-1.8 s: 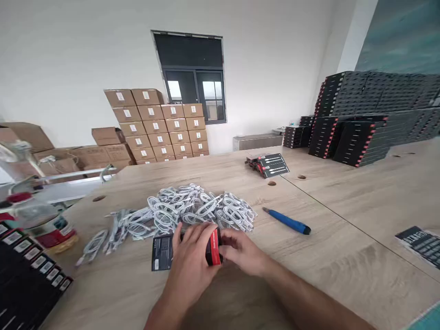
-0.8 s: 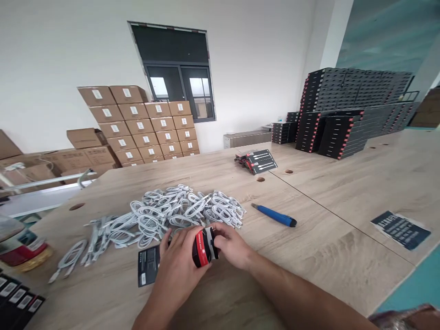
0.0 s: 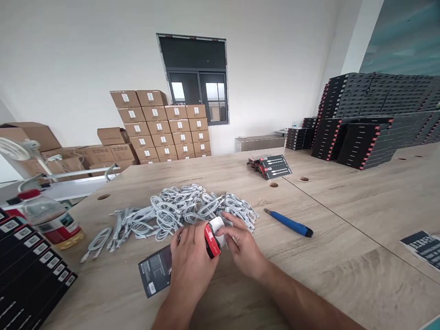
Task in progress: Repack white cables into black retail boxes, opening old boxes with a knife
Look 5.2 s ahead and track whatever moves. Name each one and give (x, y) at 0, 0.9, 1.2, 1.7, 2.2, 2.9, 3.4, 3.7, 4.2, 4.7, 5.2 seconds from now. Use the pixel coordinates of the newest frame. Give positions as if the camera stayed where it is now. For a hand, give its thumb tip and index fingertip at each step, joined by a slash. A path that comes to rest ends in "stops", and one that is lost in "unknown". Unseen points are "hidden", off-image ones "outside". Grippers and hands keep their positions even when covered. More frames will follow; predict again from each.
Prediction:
black retail box with red stripe: (179, 258) (171, 269) (171, 278) (182, 272) (205, 248) (212, 248) (216, 252) (216, 257) stops
coiled white cable: hidden (223, 238) (229, 218) hidden hidden hidden hidden hidden hidden hidden hidden
black inner tray: (219, 232) (227, 232) (229, 242) (230, 253) hidden hidden hidden hidden hidden hidden hidden
left hand: (207, 243)/(210, 225) (203, 252)/(208, 223) (205, 268)/(210, 235) (215, 272)/(224, 238) (205, 243)/(202, 219) (196, 231)/(185, 219) (200, 239)/(200, 234) (200, 247)/(207, 238) (191, 243)/(202, 240) (188, 246)/(201, 240) (189, 247)/(203, 239)
right hand: (226, 237)/(215, 238) (235, 231)/(233, 230) (245, 209)/(244, 214) (230, 220)/(227, 211) (223, 240)/(219, 251) (223, 247)/(225, 237) (233, 235)/(229, 229) (232, 240)/(228, 230) (227, 239)/(219, 237) (225, 240)/(215, 239) (226, 238)/(215, 237)

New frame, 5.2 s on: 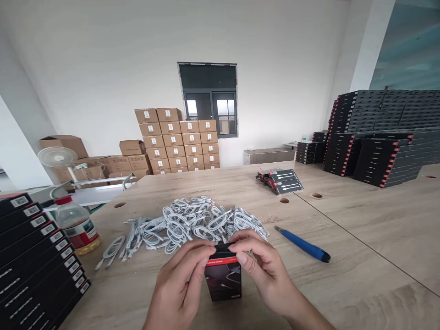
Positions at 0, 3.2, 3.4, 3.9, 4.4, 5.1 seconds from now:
black retail box with red stripe: (223, 275) outside stops
shrink-wrapped black retail box: (286, 182) (284, 182) (296, 192) (261, 261) (200, 244) (202, 245)
blue utility knife: (303, 245) (303, 245) (303, 245) hidden hidden (243, 253)
right hand: (238, 254)/(228, 252) (283, 196)/(281, 194) (296, 177)/(297, 178) (256, 222)/(260, 223) unknown

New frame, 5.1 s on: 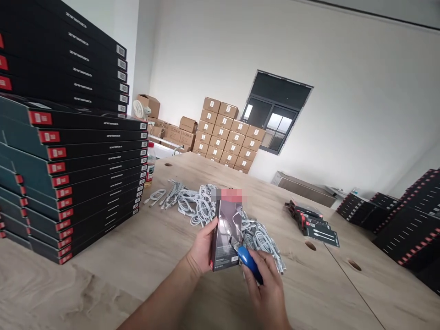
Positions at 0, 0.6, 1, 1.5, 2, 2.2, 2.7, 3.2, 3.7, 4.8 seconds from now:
shrink-wrapped black retail box: (228, 230) (228, 230) (228, 230) (236, 239) (230, 232) (230, 233) (232, 235) (242, 257) (243, 267) (198, 214)
blue utility knife: (249, 262) (247, 263) (246, 263) (256, 255) (250, 263) (250, 264) (251, 263) (264, 259) (263, 261) (230, 303)
left hand: (220, 216)/(234, 221) (223, 218)/(236, 222) (223, 217)/(235, 223) (233, 222)/(247, 235) (226, 215)/(241, 226) (226, 216)/(241, 225) (229, 217)/(245, 231) (241, 226)/(257, 257) (243, 231)/(255, 261) (187, 204)/(205, 202)
right hand: (249, 265)/(246, 251) (247, 267)/(245, 252) (247, 266)/(245, 252) (254, 260)/(254, 246) (250, 266)/(247, 252) (250, 266)/(247, 252) (251, 264)/(248, 251) (262, 262)/(262, 247) (263, 264)/(263, 250) (236, 314)/(233, 299)

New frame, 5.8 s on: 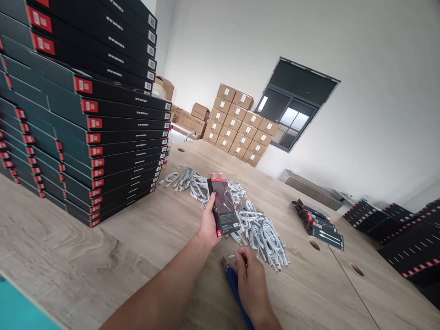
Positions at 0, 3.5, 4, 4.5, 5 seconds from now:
shrink-wrapped black retail box: (223, 207) (232, 203) (220, 194) (236, 201) (243, 212)
blue utility knife: (236, 291) (236, 291) (275, 244) (252, 238) (250, 245)
left hand: (215, 193)/(231, 196) (221, 190)/(241, 194) (224, 192)/(224, 189) (245, 215)/(242, 197) (252, 227)/(250, 214)

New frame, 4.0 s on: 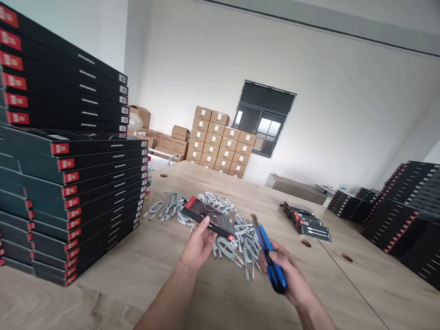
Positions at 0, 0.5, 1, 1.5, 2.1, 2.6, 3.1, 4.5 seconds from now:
shrink-wrapped black retail box: (209, 218) (225, 222) (234, 231) (238, 228) (236, 234) (249, 249) (250, 255) (254, 252)
blue utility knife: (269, 256) (247, 256) (247, 263) (295, 258) (256, 262) (311, 274) (315, 282) (315, 282)
left hand: (212, 216)/(213, 212) (235, 234)/(231, 216) (244, 244)/(241, 231) (246, 243)/(243, 222) (248, 240)/(246, 233) (252, 247)/(251, 239) (252, 245)/(250, 241) (262, 267)/(262, 252)
right hand: (269, 258)/(262, 258) (246, 264)/(246, 257) (244, 259)/(243, 258) (289, 247)/(292, 252) (253, 264)/(254, 263) (306, 266)/(312, 264) (275, 252)/(278, 259) (260, 257)/(253, 258)

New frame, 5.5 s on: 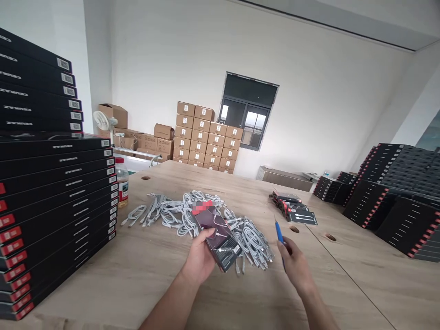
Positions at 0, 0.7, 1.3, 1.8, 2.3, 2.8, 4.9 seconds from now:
shrink-wrapped black retail box: (217, 236) (229, 245) (265, 283) (229, 250) (193, 227) (192, 231) (209, 232)
blue utility knife: (280, 241) (239, 250) (280, 224) (263, 240) (244, 269) (220, 311) (232, 312)
left hand: (216, 225)/(222, 219) (216, 222)/(239, 230) (257, 248)/(269, 256) (215, 223)/(237, 235) (178, 215)/(200, 213) (174, 218)/(196, 213) (194, 215)/(216, 217)
right hand: (278, 243)/(277, 241) (238, 257)/(236, 246) (274, 227)/(275, 228) (259, 243)/(260, 239) (248, 281)/(244, 273) (213, 291)/(216, 277) unknown

